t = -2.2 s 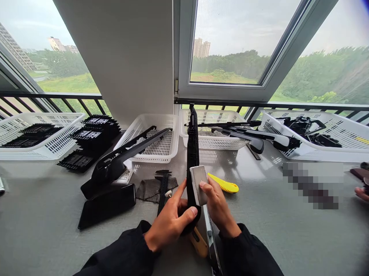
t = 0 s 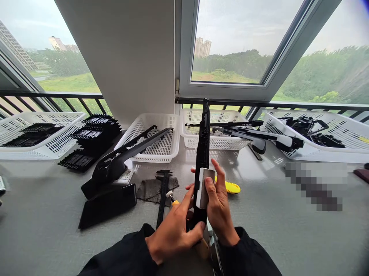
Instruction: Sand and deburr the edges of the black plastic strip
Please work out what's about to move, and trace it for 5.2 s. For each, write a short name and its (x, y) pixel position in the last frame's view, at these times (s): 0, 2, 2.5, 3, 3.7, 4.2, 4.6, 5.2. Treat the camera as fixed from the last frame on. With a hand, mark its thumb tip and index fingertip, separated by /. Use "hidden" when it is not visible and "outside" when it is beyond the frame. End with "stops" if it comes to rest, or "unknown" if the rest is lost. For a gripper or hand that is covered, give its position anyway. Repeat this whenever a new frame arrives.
long black plastic strip: (202, 163) (202, 163) (199, 163) (195, 164) stops
gray sanding block: (205, 188) (203, 190) (203, 188) (200, 185) (198, 184) (198, 182) (200, 180) (195, 185)
left hand: (204, 225)/(202, 182) (205, 225)/(200, 182) (204, 225)/(199, 181) (205, 216)/(193, 180) (202, 214)/(194, 181) (202, 216)/(195, 179) (202, 218)/(197, 178) (203, 216)/(199, 182)
right hand: (206, 177)/(208, 162) (200, 182)/(204, 174) (201, 180)/(205, 172) (192, 195)/(201, 163) (189, 197)/(201, 165) (191, 193)/(203, 163) (192, 192)/(205, 164) (187, 198)/(200, 167)

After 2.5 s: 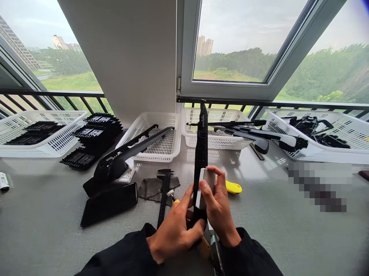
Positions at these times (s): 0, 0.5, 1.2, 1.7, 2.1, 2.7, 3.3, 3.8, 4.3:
long black plastic strip: (201, 163) (196, 163) (194, 163) (194, 162) stops
gray sanding block: (205, 188) (202, 184) (199, 183) (200, 181) (202, 179) (196, 184) (199, 181) (199, 181) (196, 183)
left hand: (205, 224)/(200, 180) (206, 216)/(194, 179) (203, 214)/(196, 180) (203, 215)/(196, 178) (203, 217)/(198, 178) (204, 216)/(200, 181) (200, 211)/(194, 177) (199, 212)/(193, 174) (201, 217)/(202, 187)
right hand: (202, 179)/(206, 171) (193, 194)/(202, 162) (190, 196)/(203, 164) (192, 193)/(204, 163) (194, 191)/(206, 163) (188, 197)/(201, 166) (192, 194)/(203, 164) (193, 193)/(203, 166) (187, 196)/(203, 167)

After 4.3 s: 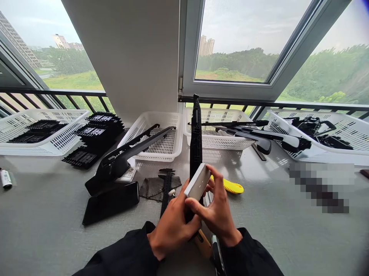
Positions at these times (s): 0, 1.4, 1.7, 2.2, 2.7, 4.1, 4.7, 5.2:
long black plastic strip: (196, 159) (197, 162) (195, 162) (194, 162) (191, 163) (193, 161) (194, 156) (194, 145)
gray sanding block: (197, 183) (206, 177) (202, 179) (197, 182) (195, 183) (196, 181) (198, 176) (197, 179)
left hand: (202, 217)/(203, 187) (202, 216)/(199, 176) (202, 213)/(198, 175) (201, 210)/(198, 174) (200, 210)/(198, 175) (200, 212)/(193, 169) (194, 206)/(188, 169) (196, 202)/(198, 180)
right hand: (188, 195)/(204, 167) (197, 185)/(211, 161) (194, 190)/(206, 163) (190, 194)/(202, 165) (189, 194)/(200, 165) (190, 191)/(199, 165) (193, 188)/(195, 169) (191, 195)/(194, 169)

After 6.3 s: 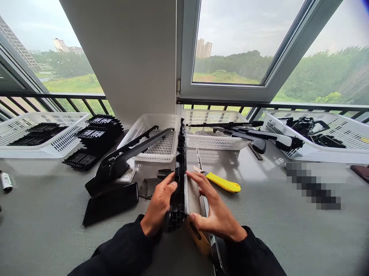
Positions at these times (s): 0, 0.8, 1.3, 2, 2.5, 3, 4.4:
long black plastic strip: (180, 175) (171, 166) (178, 163) (181, 170) (179, 162) (179, 173) (187, 180)
gray sanding block: (192, 195) (194, 187) (189, 189) (207, 180) (192, 185) (189, 190) (192, 193)
left hand: (179, 179)/(185, 171) (171, 174)/(175, 166) (178, 186)/(179, 170) (180, 184)/(178, 169) (178, 186)/(177, 169) (176, 178)/(176, 168) (186, 190)/(187, 174)
right hand: (193, 215)/(183, 174) (190, 205)/(189, 171) (183, 199)/(190, 170) (206, 182)/(214, 177) (186, 197)/(192, 185) (193, 213)/(189, 193) (195, 210)/(192, 193)

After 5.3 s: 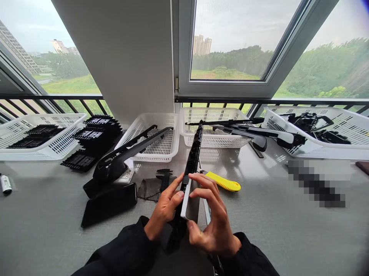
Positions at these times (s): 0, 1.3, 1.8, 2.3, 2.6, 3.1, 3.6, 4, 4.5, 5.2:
long black plastic strip: (186, 180) (184, 181) (190, 187) (178, 188) (188, 192) (185, 197) (178, 199) (177, 200) (179, 202) (174, 202)
gray sanding block: (190, 199) (192, 191) (200, 183) (184, 201) (201, 183) (203, 194) (193, 196) (191, 197) (194, 192) (190, 198)
left hand: (184, 191)/(187, 173) (179, 188)/(184, 172) (187, 198)/(192, 177) (180, 186)/(190, 177) (193, 203)/(202, 186) (187, 198)/(195, 181) (182, 185)/(193, 195) (178, 182)/(187, 188) (182, 184)/(189, 195) (176, 181)/(184, 186)
right hand: (194, 220)/(191, 200) (193, 208)/(192, 192) (199, 199)/(200, 185) (190, 219)/(184, 202) (199, 195)/(201, 177) (205, 213)/(208, 197) (196, 217)/(188, 194) (195, 219)/(186, 195) (196, 214)/(187, 191) (194, 220)/(184, 197)

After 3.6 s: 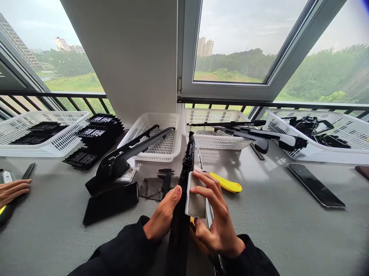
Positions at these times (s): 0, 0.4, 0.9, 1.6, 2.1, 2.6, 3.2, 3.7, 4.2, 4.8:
long black plastic strip: (182, 198) (179, 199) (182, 201) (176, 201) (178, 201) (187, 204) (185, 200) (185, 202) (178, 200) (179, 201)
gray sanding block: (196, 195) (194, 196) (197, 191) (193, 198) (193, 195) (195, 189) (186, 196) (190, 187) (191, 190) (194, 191)
left hand: (185, 184)/(196, 194) (182, 181)/(189, 188) (185, 183)/(192, 194) (179, 180)/(186, 186) (180, 180)/(188, 187) (187, 185)/(198, 178) (182, 181)/(189, 186) (182, 179)/(188, 184) (180, 178)/(187, 175) (180, 180)/(186, 170)
right hand: (199, 216)/(192, 193) (198, 219)/(189, 194) (199, 214)/(191, 190) (197, 220)/(187, 196) (196, 215)/(189, 191) (197, 209)/(192, 187) (192, 213)/(185, 198) (189, 206)/(186, 194) (195, 210)/(187, 196) (197, 213)/(190, 198)

